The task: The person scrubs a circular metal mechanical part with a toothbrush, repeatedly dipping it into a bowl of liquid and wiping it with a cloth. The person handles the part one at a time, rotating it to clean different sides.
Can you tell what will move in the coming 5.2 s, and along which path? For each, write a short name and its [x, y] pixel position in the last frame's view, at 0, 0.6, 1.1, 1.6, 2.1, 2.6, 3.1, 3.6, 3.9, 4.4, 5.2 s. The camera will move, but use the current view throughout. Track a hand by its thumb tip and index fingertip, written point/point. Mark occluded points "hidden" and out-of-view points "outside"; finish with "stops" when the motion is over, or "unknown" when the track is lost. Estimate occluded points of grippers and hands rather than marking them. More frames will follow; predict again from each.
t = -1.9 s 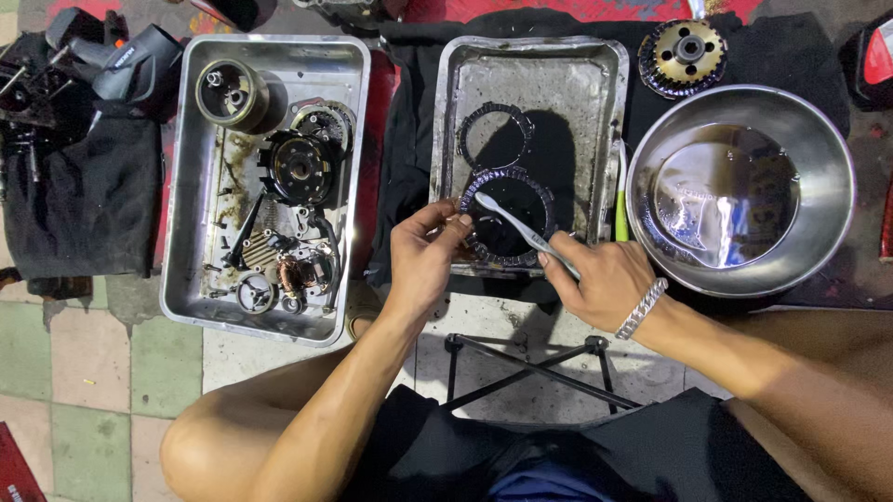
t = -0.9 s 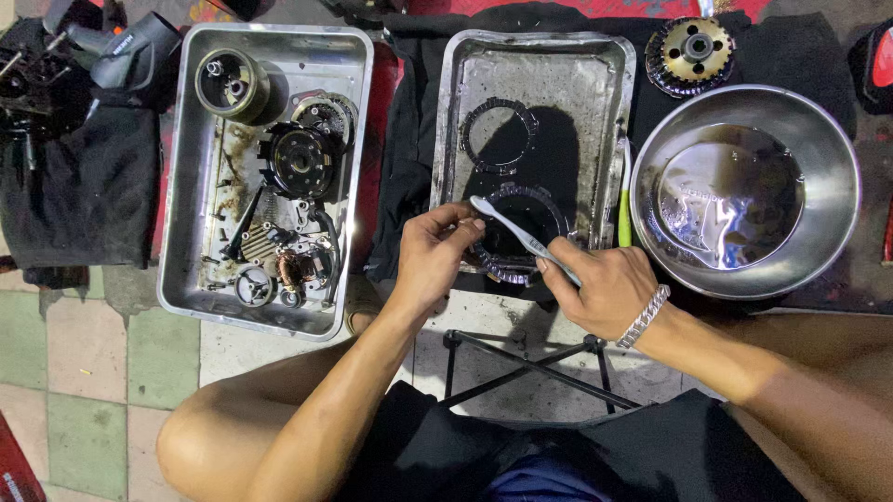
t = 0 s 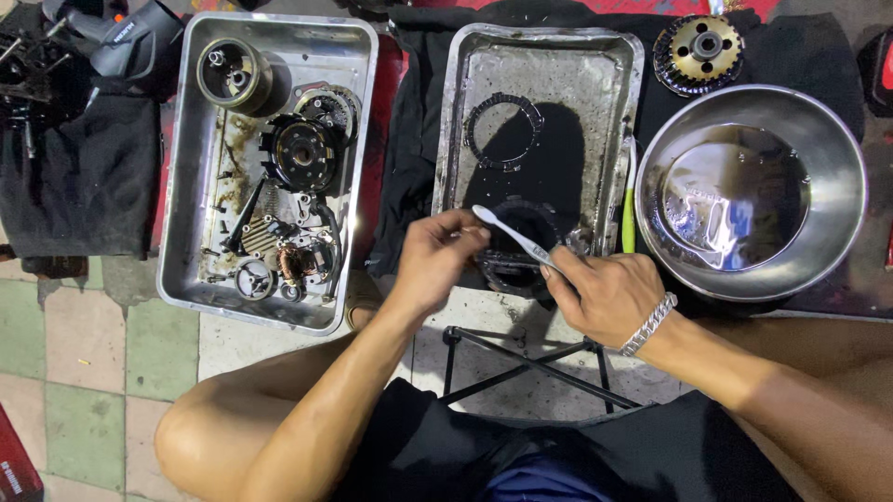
grey-white toothbrush: [526, 244] [537, 222] [541, 213] [542, 213] [541, 223] [562, 221] [540, 230] [525, 247] [523, 243] [538, 216] [537, 224]
black clutch friction plate ring: [516, 245] [519, 229] [520, 230] [519, 229] [522, 229] [505, 228] [509, 224] [519, 223] stops
left hand: [486, 231]/[489, 230] [479, 221]/[482, 212] [483, 224]/[485, 218] [482, 223]/[483, 213] [482, 225]/[481, 210] [471, 227]/[470, 221] [472, 216]/[471, 223] [475, 226]/[479, 219] [479, 225]/[482, 225] [478, 227]/[480, 222] [479, 224]/[480, 216]
right hand: [548, 270]/[566, 270] [557, 248]/[571, 255] [558, 246]/[574, 258] [555, 245]/[573, 257] [557, 251]/[569, 265] [571, 237]/[582, 227] [556, 253]/[569, 257] [546, 267]/[561, 269] [543, 260]/[558, 267] [552, 247]/[571, 254] [556, 253]/[570, 265]

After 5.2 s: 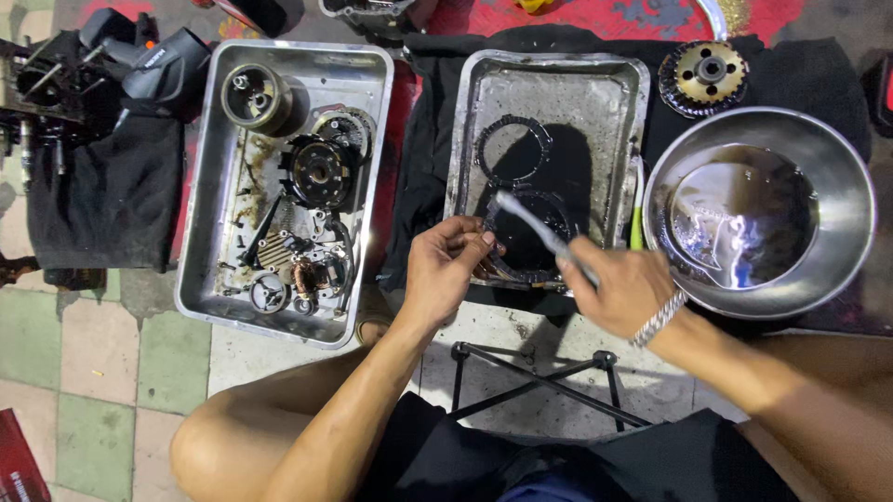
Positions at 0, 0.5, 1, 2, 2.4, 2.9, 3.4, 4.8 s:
grey-white toothbrush: [547, 236] [537, 255] [556, 220] [557, 223] [552, 229] [556, 222] [552, 229] [555, 231]
black clutch friction plate ring: [530, 236] [530, 234] [527, 235] [525, 231] [525, 234] [519, 228] [523, 231] [512, 243]

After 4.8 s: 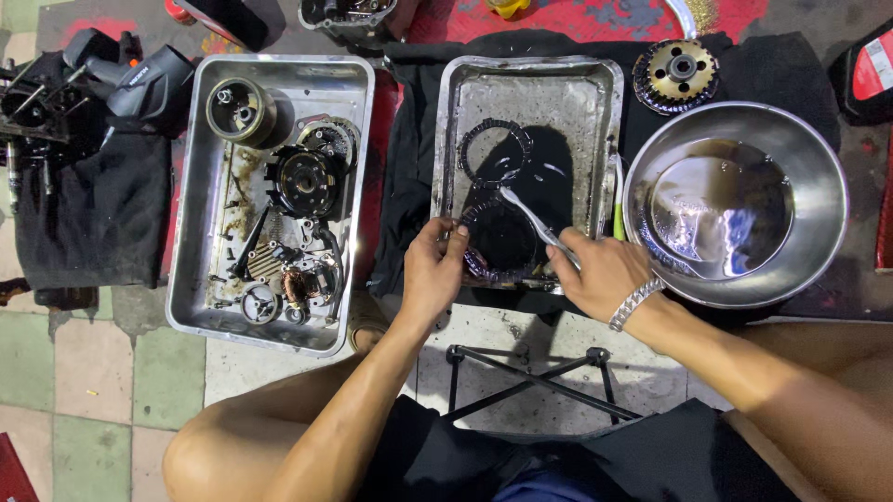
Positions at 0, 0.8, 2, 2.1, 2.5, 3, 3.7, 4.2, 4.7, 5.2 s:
grey-white toothbrush: [540, 227] [520, 248] [521, 304] [511, 308] [522, 318] [467, 305] hidden hidden hidden hidden
black clutch friction plate ring: [500, 241] [504, 235] [524, 228] [528, 227] [530, 236] [550, 233] [548, 243] [558, 237] stops
left hand: [465, 228]/[461, 228] [467, 224]/[471, 222] [490, 256]/[493, 260] [489, 258]/[487, 265] [494, 259]/[500, 267] [482, 271]/[481, 224] [496, 282]/[509, 253] [497, 284]/[509, 258] [498, 291]/[514, 260] [501, 296]/[517, 264]
right hand: [550, 249]/[566, 256] [535, 271]/[548, 270] [548, 258]/[547, 258] [559, 253]/[555, 252] [552, 261]/[542, 250] [535, 275]/[532, 266] [536, 281]/[532, 276] [541, 279]/[539, 275] stops

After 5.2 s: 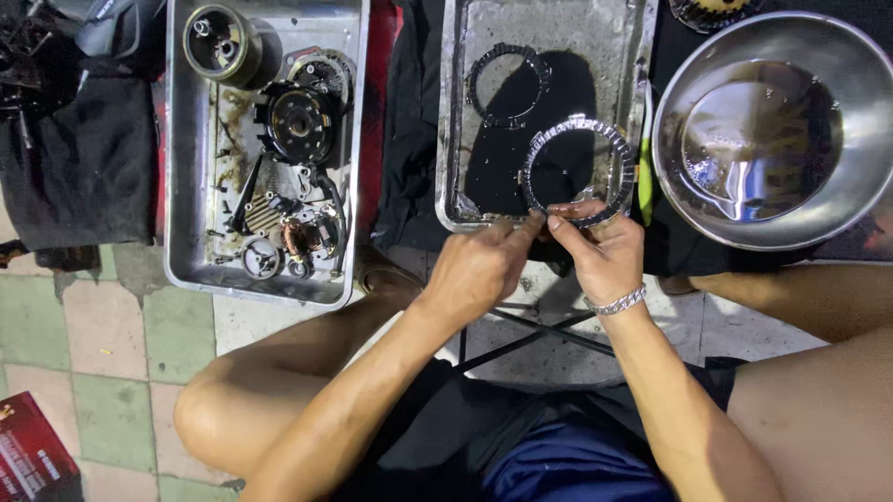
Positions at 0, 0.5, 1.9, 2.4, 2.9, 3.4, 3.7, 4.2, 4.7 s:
black clutch friction plate ring: [579, 172] [575, 173] [569, 181] [571, 180] [577, 174] [575, 177] [565, 183] [557, 191] [552, 183]
left hand: [514, 244]/[533, 208] [504, 233]/[520, 197] [500, 228]/[522, 194] [505, 240]/[524, 202] [510, 239]/[523, 200] [504, 233]/[516, 192] [500, 227]/[510, 188] [491, 218]/[497, 180] [480, 189]/[480, 159]
right hand: [552, 221]/[553, 216] [553, 222]/[552, 218] [551, 230]/[549, 223] [547, 229]/[548, 220] [552, 226]/[552, 218] [550, 224]/[552, 217] [541, 228]/[542, 220] [535, 233]/[533, 227] [540, 236]/[540, 232]

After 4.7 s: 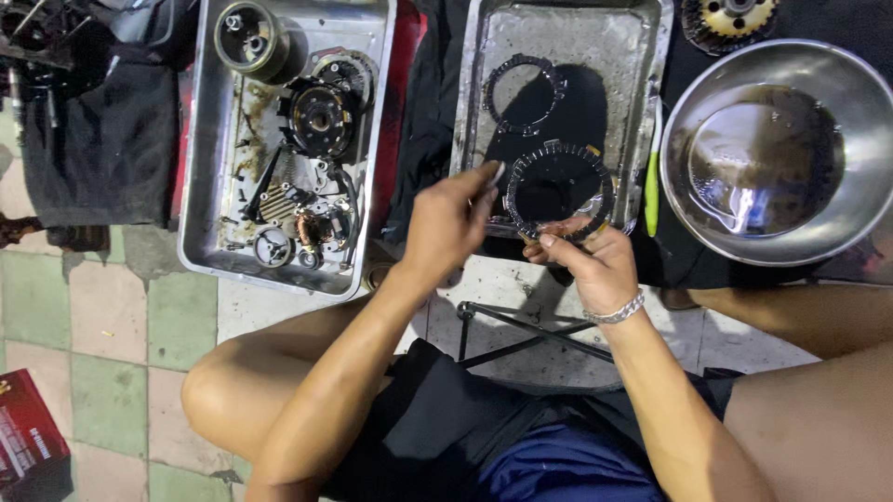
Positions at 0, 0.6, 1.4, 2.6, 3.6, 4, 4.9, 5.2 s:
grey-white toothbrush: [481, 209] [471, 248] [495, 245] [536, 219] [541, 229] [534, 220] [505, 189] [508, 190]
black clutch friction plate ring: [560, 192] [548, 201] [544, 181] [586, 178] [585, 183] [586, 176] [567, 189] [567, 191]
left hand: [492, 194]/[493, 165] [489, 199]/[494, 199] [491, 188]/[495, 204] [530, 227]/[542, 205] [528, 243]/[539, 217] [529, 241]/[540, 214] [512, 207]/[514, 183] [512, 209]/[516, 189]
right hand: [546, 242]/[546, 238] [553, 247]/[554, 228] [562, 215]/[566, 223] [569, 221]/[576, 212] [568, 220]/[573, 214] [566, 219]/[571, 214] [552, 229]/[554, 227] [553, 232]/[556, 228]

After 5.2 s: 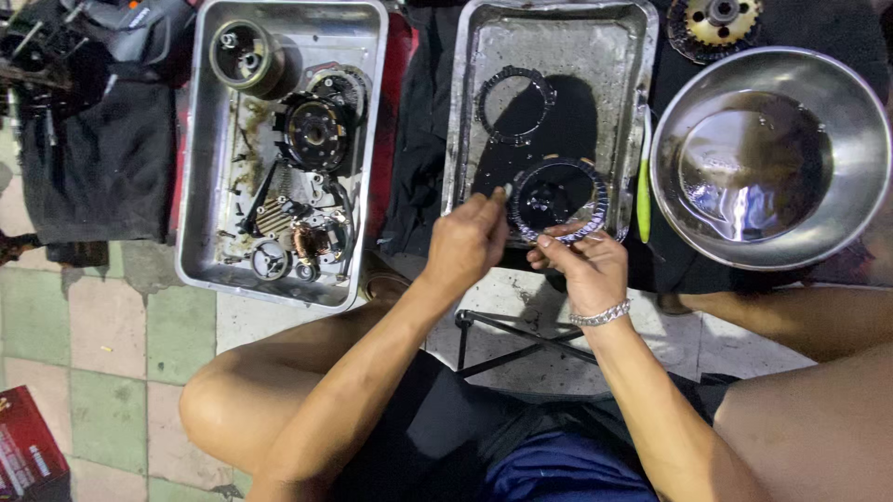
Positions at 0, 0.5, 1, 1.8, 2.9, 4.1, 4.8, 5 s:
grey-white toothbrush: [500, 201] [502, 205] [511, 217] [512, 223] [498, 209] [484, 199] [464, 234] [472, 238]
black clutch friction plate ring: [558, 201] [554, 206] [558, 208] [563, 205] [550, 209] [547, 202] [531, 200] [531, 195]
left hand: [504, 219]/[508, 199] [503, 224]/[506, 203] [507, 228]/[509, 206] [509, 231]/[511, 221] [509, 229]/[508, 217] [488, 208]/[489, 193] [484, 192]/[481, 181] [482, 193]/[479, 185]

